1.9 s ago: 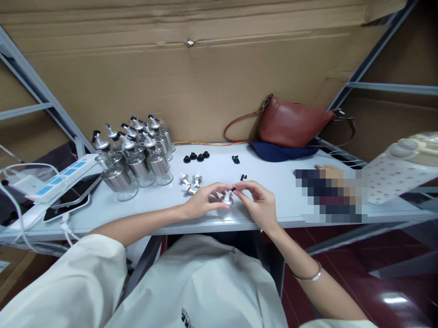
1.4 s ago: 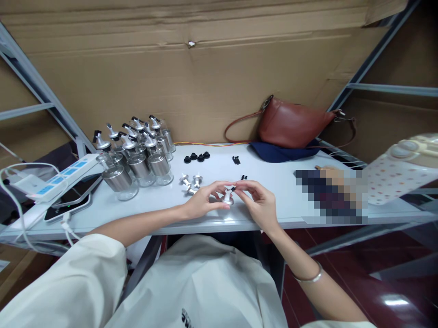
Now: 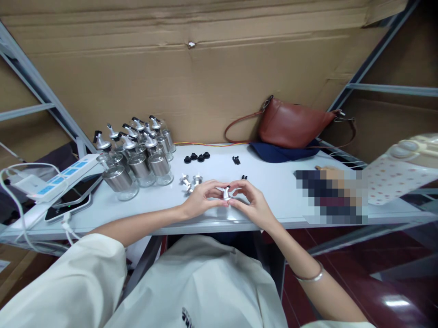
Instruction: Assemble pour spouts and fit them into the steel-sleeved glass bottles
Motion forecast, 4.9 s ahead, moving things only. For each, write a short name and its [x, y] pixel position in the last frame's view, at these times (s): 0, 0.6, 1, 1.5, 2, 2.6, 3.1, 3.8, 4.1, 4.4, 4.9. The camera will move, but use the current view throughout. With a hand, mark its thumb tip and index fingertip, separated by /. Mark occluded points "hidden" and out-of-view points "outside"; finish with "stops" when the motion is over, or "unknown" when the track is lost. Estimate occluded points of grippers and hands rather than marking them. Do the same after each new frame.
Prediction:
steel pour spout: [227, 195] [231, 187] [233, 186] [241, 185] [236, 185] [233, 190] [229, 192] [229, 193] [229, 195] [229, 196] [232, 190]
black ribbed stopper: [201, 158] [209, 168] [216, 176] [225, 188] [217, 184] [220, 189] [218, 190] [220, 191] [220, 193] [221, 195] [223, 189]
left hand: [229, 207]/[230, 187] [212, 153]/[214, 150] [200, 153]/[201, 155] [217, 184]/[217, 186] [217, 181]/[211, 184] [219, 185]/[215, 188] [219, 185]/[215, 188] [220, 190]/[216, 191] [220, 192]/[214, 191] [214, 196]/[215, 195] [220, 193]/[217, 191]
right hand: [228, 199]/[230, 190] [235, 191]/[237, 176] [237, 190]/[235, 175] [239, 185]/[248, 181] [238, 187]/[241, 180] [234, 193]/[233, 190] [233, 196]/[228, 195] [233, 198]/[229, 200] [230, 200]/[228, 198] [230, 199]/[230, 198] [234, 196]/[233, 196]

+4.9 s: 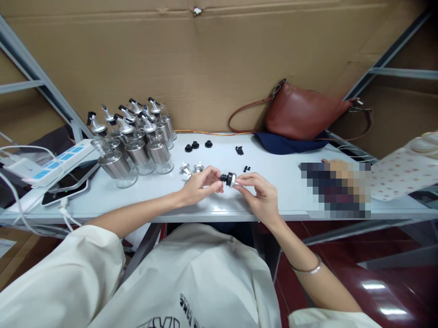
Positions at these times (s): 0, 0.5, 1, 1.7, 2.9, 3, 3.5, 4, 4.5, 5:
steel pour spout: [235, 180] [234, 182] [232, 184] [227, 187] [226, 190] [227, 190] [227, 192] [225, 185] [226, 183] [229, 180]
black ribbed stopper: [227, 179] [226, 180] [226, 184] [221, 185] [221, 189] [221, 189] [221, 192] [219, 186] [220, 183] [227, 183]
left hand: [223, 183]/[219, 180] [223, 185]/[227, 177] [224, 188]/[226, 184] [223, 187]/[222, 188] [228, 189]/[227, 192] [228, 190]/[227, 192] [222, 194]/[225, 192] [220, 190]/[213, 188] [221, 188]/[223, 181] [222, 184]/[223, 184]
right hand: [236, 186]/[236, 186] [236, 187]/[234, 183] [235, 186]/[232, 187] [230, 191]/[227, 192] [229, 194]/[229, 199] [229, 193]/[229, 199] [228, 189]/[231, 202] [229, 185]/[228, 182] [224, 189]/[226, 182] [230, 183]/[226, 179]

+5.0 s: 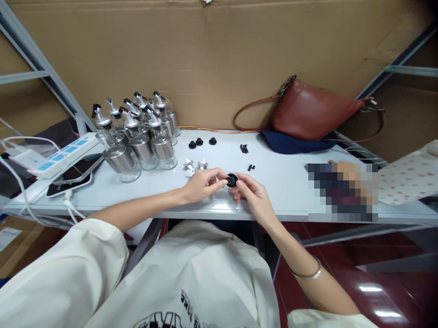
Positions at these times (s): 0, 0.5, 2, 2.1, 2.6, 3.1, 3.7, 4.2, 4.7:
steel pour spout: [234, 178] [234, 181] [226, 187] [226, 187] [227, 185] [227, 183] [231, 183] [231, 176] [229, 178]
black ribbed stopper: [231, 180] [233, 184] [226, 193] [226, 193] [227, 191] [227, 188] [231, 187] [231, 183] [228, 184]
left hand: [227, 182]/[227, 182] [230, 184]/[228, 176] [226, 199]/[238, 187] [226, 199]/[238, 187] [226, 196]/[236, 183] [230, 188]/[236, 182] [232, 191]/[227, 183] [231, 188]/[229, 178] [232, 193]/[234, 179]
right hand: [235, 181]/[230, 177] [238, 179]/[227, 180] [227, 197]/[221, 194] [227, 197]/[221, 195] [228, 193]/[221, 187] [228, 190]/[222, 184] [230, 193]/[233, 186] [231, 188]/[234, 179] [230, 189]/[234, 184]

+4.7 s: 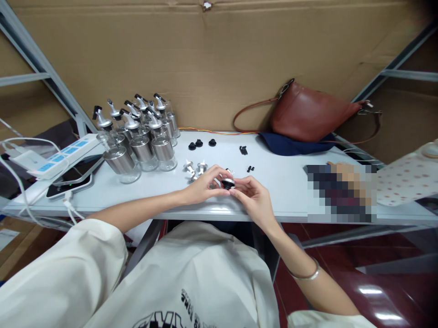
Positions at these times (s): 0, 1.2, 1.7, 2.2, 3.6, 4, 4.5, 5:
black spout lever: hidden hidden hidden [245, 151] [236, 172] [235, 174] stops
right hand: [229, 190]/[233, 185] [249, 152]/[252, 156] [247, 154]/[250, 155] [247, 153]/[247, 151] [240, 178]/[238, 175] [240, 181]/[237, 178] [239, 180]/[236, 178] [235, 188]/[235, 182]

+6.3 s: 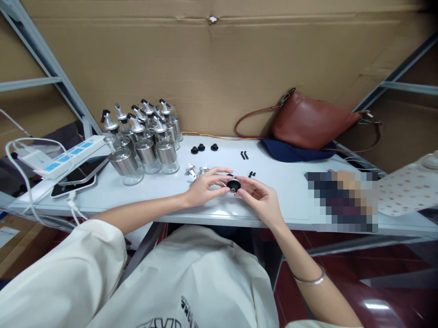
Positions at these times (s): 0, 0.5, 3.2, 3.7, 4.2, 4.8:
steel-sleeved glass bottle: [127, 164] [127, 164] [127, 164] [127, 164] [127, 164] [154, 187]

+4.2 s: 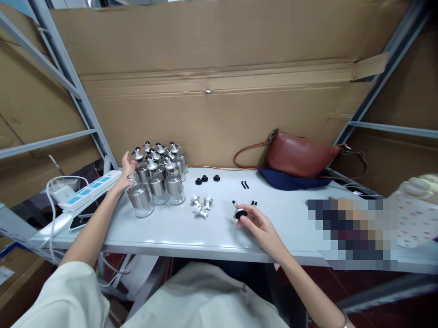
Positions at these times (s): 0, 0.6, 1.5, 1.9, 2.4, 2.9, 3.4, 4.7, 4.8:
steel pour spout: [239, 210] [241, 209] [247, 188] [238, 193] [238, 196] [237, 201] [220, 195] [134, 165] [134, 165]
black ribbed stopper: [241, 214] [242, 214] [244, 198] [236, 204] [237, 207] hidden hidden hidden hidden
black spout lever: hidden hidden [254, 177] [242, 182] [242, 185] [242, 189] [224, 185] hidden hidden
small black spout cap: [234, 202] [235, 201] [250, 176] [236, 181] [235, 183] [236, 189] [217, 182] [130, 159] [130, 159]
steel-sleeved glass bottle: [140, 198] [164, 217] [232, 228] [232, 229] [233, 231] [233, 231] [219, 221] [141, 188] [141, 188]
left hand: [131, 159]/[132, 153] [161, 192]/[164, 188] [247, 221]/[235, 190] [246, 220]/[235, 192] [246, 219]/[235, 197] [245, 218]/[234, 200] [227, 206]/[212, 193] [144, 173]/[130, 167] [163, 179]/[156, 175]
right hand: [241, 215]/[236, 209] [241, 216]/[238, 210] [243, 218]/[244, 187] [239, 213]/[231, 195] [242, 210]/[231, 199] [242, 210]/[231, 204] [236, 219]/[226, 193] [231, 254]/[211, 233] [231, 254]/[211, 233]

